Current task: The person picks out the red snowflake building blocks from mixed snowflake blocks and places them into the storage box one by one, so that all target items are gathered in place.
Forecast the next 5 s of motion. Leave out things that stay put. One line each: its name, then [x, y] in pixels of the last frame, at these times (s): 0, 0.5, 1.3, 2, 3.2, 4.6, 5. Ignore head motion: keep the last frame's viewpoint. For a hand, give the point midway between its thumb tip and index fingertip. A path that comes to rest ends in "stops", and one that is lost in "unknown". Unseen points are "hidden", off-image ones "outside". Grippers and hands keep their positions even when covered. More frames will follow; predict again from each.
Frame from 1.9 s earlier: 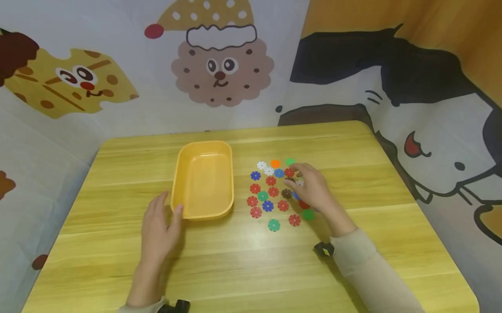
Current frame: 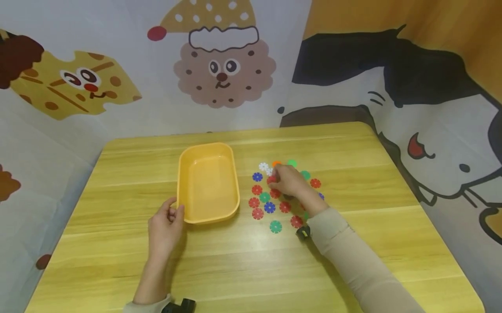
red snowflake block: [271, 181] [271, 180] [251, 169] [224, 170] [206, 175] stops
right hand: [273, 183] [270, 184] [249, 170] [221, 171] [203, 174] [254, 179] [255, 191]

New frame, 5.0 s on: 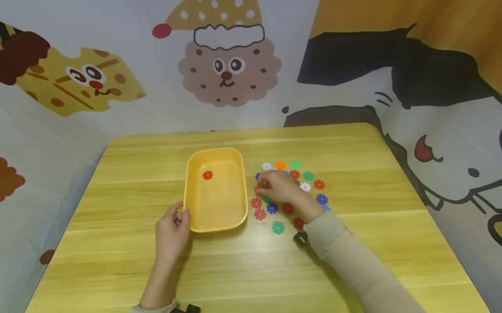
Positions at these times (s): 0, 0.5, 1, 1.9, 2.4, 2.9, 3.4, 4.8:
red snowflake block: [259, 190] [260, 189] [259, 188] [258, 190] [258, 187] [255, 177] [248, 168] [212, 174]
right hand: [258, 191] [262, 194] [259, 189] [257, 192] [257, 191] [254, 180] [246, 169] [210, 176]

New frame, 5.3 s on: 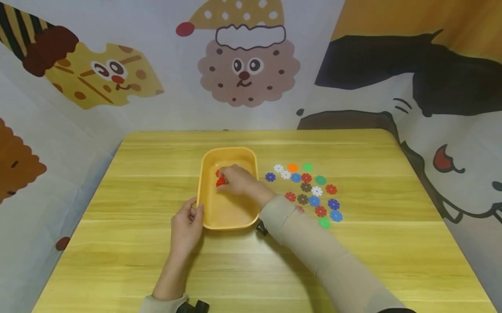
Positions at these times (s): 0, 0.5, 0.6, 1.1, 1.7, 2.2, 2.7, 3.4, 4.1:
red snowflake block: [267, 204] [267, 204] [267, 204] [267, 204] [267, 204] [267, 204] [267, 201] [269, 197] [271, 191]
right hand: [219, 186] [219, 182] [219, 180] [230, 176] [251, 178] [266, 186] [267, 198] [269, 200] [268, 196]

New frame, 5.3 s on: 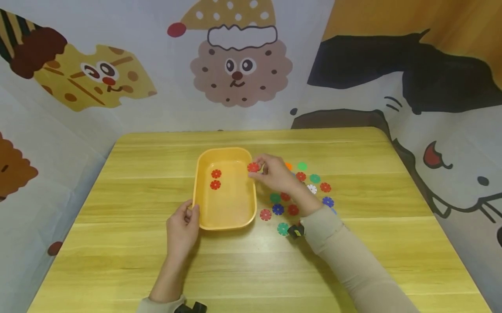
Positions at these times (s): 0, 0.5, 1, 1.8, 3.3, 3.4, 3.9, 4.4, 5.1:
red snowflake block: [253, 168] [238, 169] [222, 175] [216, 187] [215, 194] stops
right hand: [251, 169] [236, 171] [220, 177] [214, 192] [226, 183] [229, 182] [246, 181] [257, 183] [262, 205]

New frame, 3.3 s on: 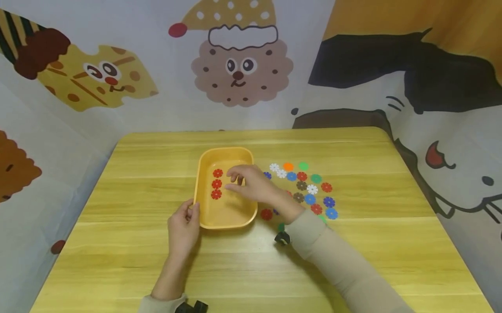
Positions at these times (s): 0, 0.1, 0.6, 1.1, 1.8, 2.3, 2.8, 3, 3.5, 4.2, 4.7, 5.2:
red snowflake block: [267, 214] [267, 214] [267, 214] [267, 214] [267, 214] [266, 212] [265, 207] [265, 207] [266, 187] [248, 175] [228, 185] [216, 194]
right hand: [227, 183] [230, 182] [247, 181] [257, 183] [263, 204] [267, 216] [264, 212] [264, 213] [266, 193] [245, 177] [225, 188] [216, 200]

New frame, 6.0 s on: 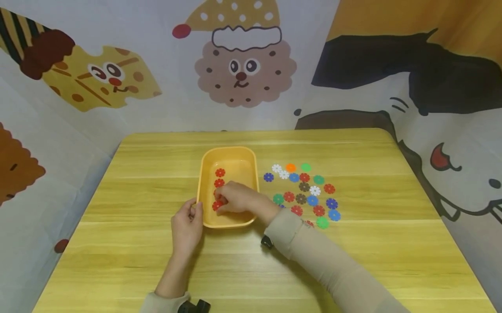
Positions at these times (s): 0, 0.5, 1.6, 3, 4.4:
red snowflake block: [289, 197] [289, 197] [289, 197] [288, 191] [246, 180]
right hand: [219, 210] [220, 194] [273, 185] [287, 194] [243, 184]

